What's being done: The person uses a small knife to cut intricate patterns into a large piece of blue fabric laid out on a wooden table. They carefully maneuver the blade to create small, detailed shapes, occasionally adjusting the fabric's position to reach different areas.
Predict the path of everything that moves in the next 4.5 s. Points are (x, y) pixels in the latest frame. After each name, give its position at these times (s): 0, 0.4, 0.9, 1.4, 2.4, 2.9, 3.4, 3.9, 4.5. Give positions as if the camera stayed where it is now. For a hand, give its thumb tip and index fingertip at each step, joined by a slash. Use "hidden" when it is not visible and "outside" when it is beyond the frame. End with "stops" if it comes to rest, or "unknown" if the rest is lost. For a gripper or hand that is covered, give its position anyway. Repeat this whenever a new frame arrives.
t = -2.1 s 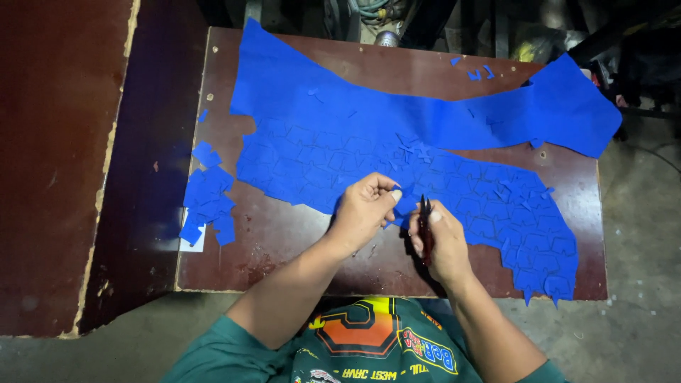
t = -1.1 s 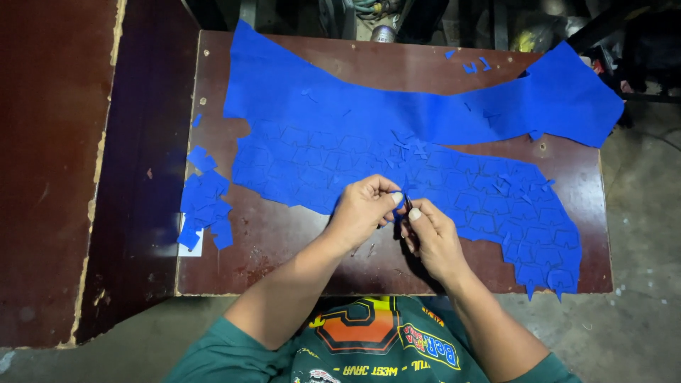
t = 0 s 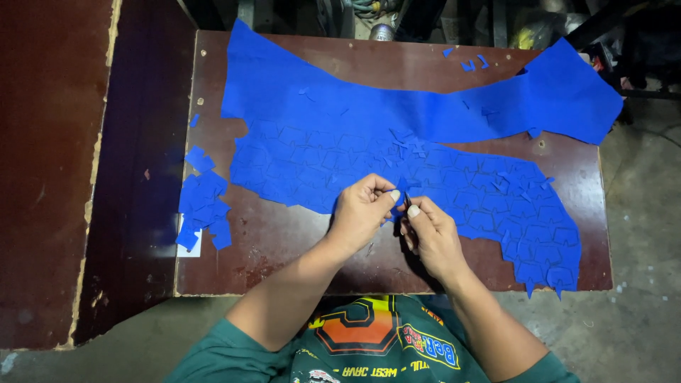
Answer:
red-handled thread snips: (410, 216) (408, 214) (407, 215) (409, 214) (437, 204) (431, 222) (411, 218) stops
small blue fabric cutout: (401, 198) (403, 196) (399, 201) (400, 202) (407, 215) (400, 193) (396, 201) (399, 199) (398, 194)
right hand: (412, 210)/(397, 213) (410, 209)/(396, 215) (410, 209)/(396, 214) (411, 207)/(396, 213) (415, 209)/(420, 201) (440, 202)/(418, 196) (410, 207)/(397, 223) (413, 206)/(401, 223) (414, 209)/(396, 216)

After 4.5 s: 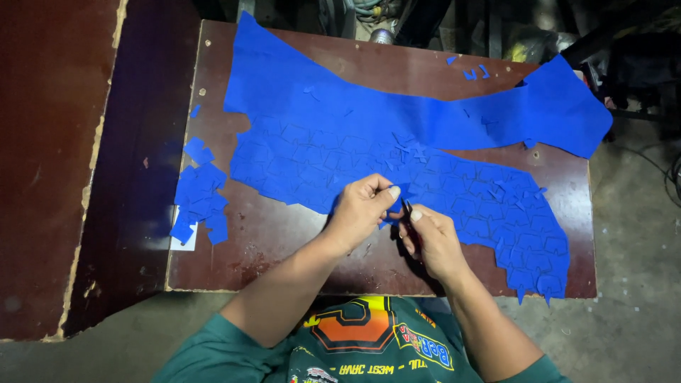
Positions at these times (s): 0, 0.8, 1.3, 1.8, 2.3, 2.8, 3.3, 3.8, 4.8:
red-handled thread snips: (412, 226) (411, 225) (411, 222) (411, 218) (411, 216) (411, 215) (429, 219) (455, 198) (462, 197)
left hand: (397, 189)/(400, 195) (397, 191)/(397, 198) (395, 191)/(396, 199) (398, 193)/(398, 200) (399, 198)/(399, 205) (400, 200)/(401, 207) (397, 198)/(398, 203) (375, 191)/(371, 172) (361, 213)/(354, 176)
right hand: (414, 212)/(396, 219) (413, 213)/(397, 220) (412, 208)/(398, 217) (411, 207)/(400, 225) (413, 205)/(403, 223) (414, 207)/(402, 220) (437, 195)/(416, 199) (461, 186)/(443, 185) (471, 179)/(453, 176)

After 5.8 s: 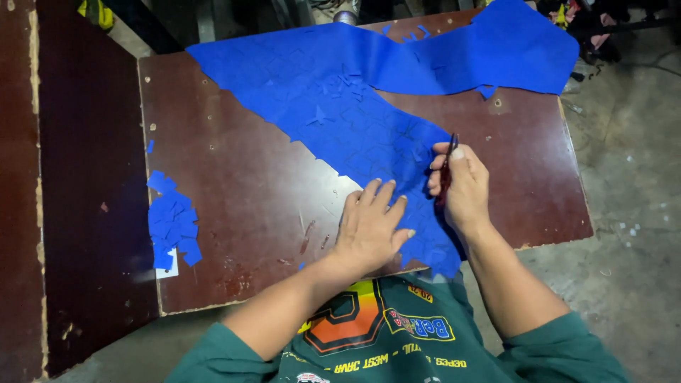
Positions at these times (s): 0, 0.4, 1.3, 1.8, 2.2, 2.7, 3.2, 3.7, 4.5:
large blue fabric sheet: (343, 94) (341, 87) (341, 86) (349, 78) (349, 77) (355, 68) (357, 69) (355, 67) (351, 65)
red-handled thread snips: (448, 168) (439, 158) (414, 181) (455, 172) (444, 181) (430, 193) (416, 205) (411, 202) (410, 195)
left hand: (414, 230)/(405, 198) (389, 223)/(369, 205) (394, 225)/(385, 225) (383, 191)/(380, 200) (350, 169)/(356, 177) (379, 151)/(377, 166) (390, 155)/(381, 175) (388, 166)/(383, 181) (388, 171)/(381, 184)
right hand: (455, 150)/(437, 147) (429, 156)/(429, 145) (414, 164)/(400, 156) (446, 174)/(453, 160) (391, 185)/(385, 166) (437, 144)/(432, 123) (414, 186)/(396, 182) (407, 182)/(391, 185) (410, 180)/(398, 187)

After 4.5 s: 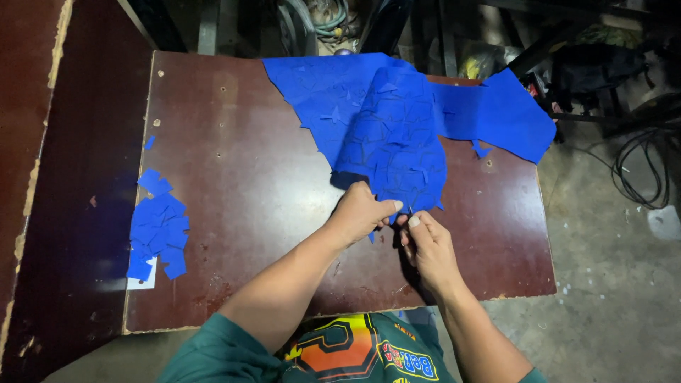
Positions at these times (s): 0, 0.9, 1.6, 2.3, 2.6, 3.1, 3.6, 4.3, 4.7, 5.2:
red-handled thread snips: (411, 233) (410, 231) (409, 230) (409, 226) (407, 217) (407, 217) (408, 225) (406, 216) (385, 222) (376, 251)
left hand: (396, 207)/(387, 219) (401, 212)/(393, 226) (400, 214)/(391, 226) (399, 213)/(391, 226) (395, 202)/(389, 216) (396, 206)/(388, 219) (395, 207)/(387, 218) (371, 208)/(364, 214) (349, 224)/(354, 221) (351, 217)/(352, 220)
right hand: (413, 219)/(400, 224) (413, 217)/(401, 222) (413, 218)/(405, 230) (412, 214)/(405, 228) (410, 204)/(403, 218) (409, 204)/(402, 219) (409, 210)/(401, 228) (409, 209)/(395, 207) (388, 211)/(373, 212) (369, 238)/(359, 249)

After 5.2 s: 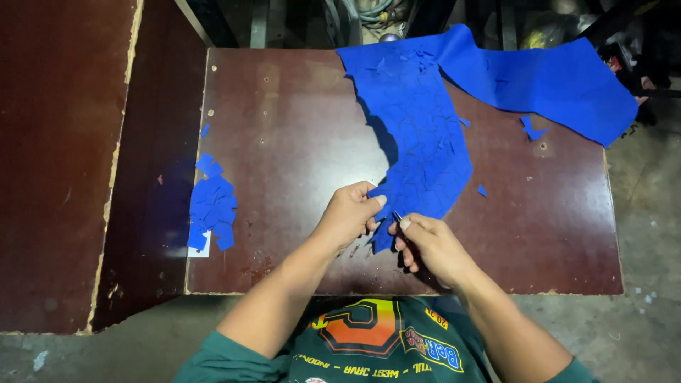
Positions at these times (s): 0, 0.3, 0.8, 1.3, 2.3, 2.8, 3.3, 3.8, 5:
red-handled thread snips: (409, 236) (404, 234) (402, 245) (396, 242) (393, 239) (390, 236) (389, 233) (391, 234) (404, 252)
left hand: (383, 201)/(385, 204) (383, 205)/(381, 208) (378, 208)/(378, 210) (379, 211)/(378, 217) (382, 213)/(377, 220) (379, 215)/(376, 220) (378, 219)/(376, 223) (376, 212)/(377, 227) (378, 220)/(371, 236)
right hand: (402, 222)/(391, 233) (396, 216)/(387, 232) (394, 226)/(385, 240) (388, 224)/(384, 246) (389, 226)/(380, 241) (387, 223)/(382, 242) (387, 220)/(384, 242) (389, 222)/(387, 242) (399, 234)/(394, 257)

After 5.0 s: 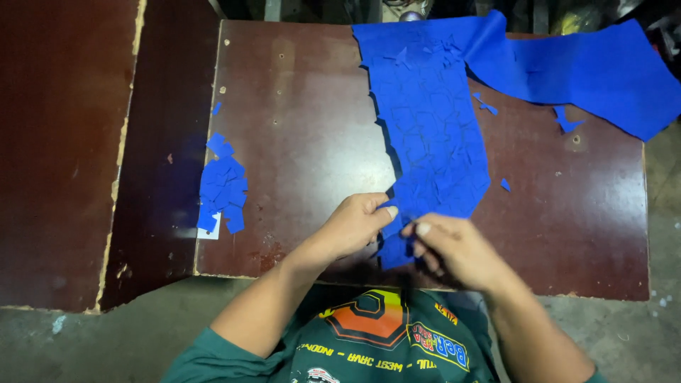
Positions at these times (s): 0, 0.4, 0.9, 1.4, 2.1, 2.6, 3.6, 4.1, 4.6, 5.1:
large blue fabric sheet: (439, 57) (454, 82) (464, 84) (465, 77) (463, 81) (460, 81) (455, 82) stops
red-handled thread snips: (421, 245) (439, 203) (405, 234) (394, 232) (396, 233) (398, 232) (387, 231) (384, 227) (388, 233) (393, 237)
left hand: (395, 210)/(387, 226) (383, 214)/(385, 215) (380, 202)/(380, 200) (376, 195)/(375, 198) (377, 202)/(372, 200) (371, 198)/(371, 201) (358, 194)/(360, 189) (355, 191)/(357, 186) (358, 200)/(359, 194) (357, 199)/(359, 193)
right hand: (417, 225)/(411, 249) (444, 185)/(430, 184) (404, 220)/(394, 213) (389, 216)/(380, 232) (395, 220)/(381, 228) (390, 216)/(383, 231) (375, 208)/(372, 235) (374, 206)/(369, 232) (378, 211)/(372, 233) (384, 212)/(373, 223)

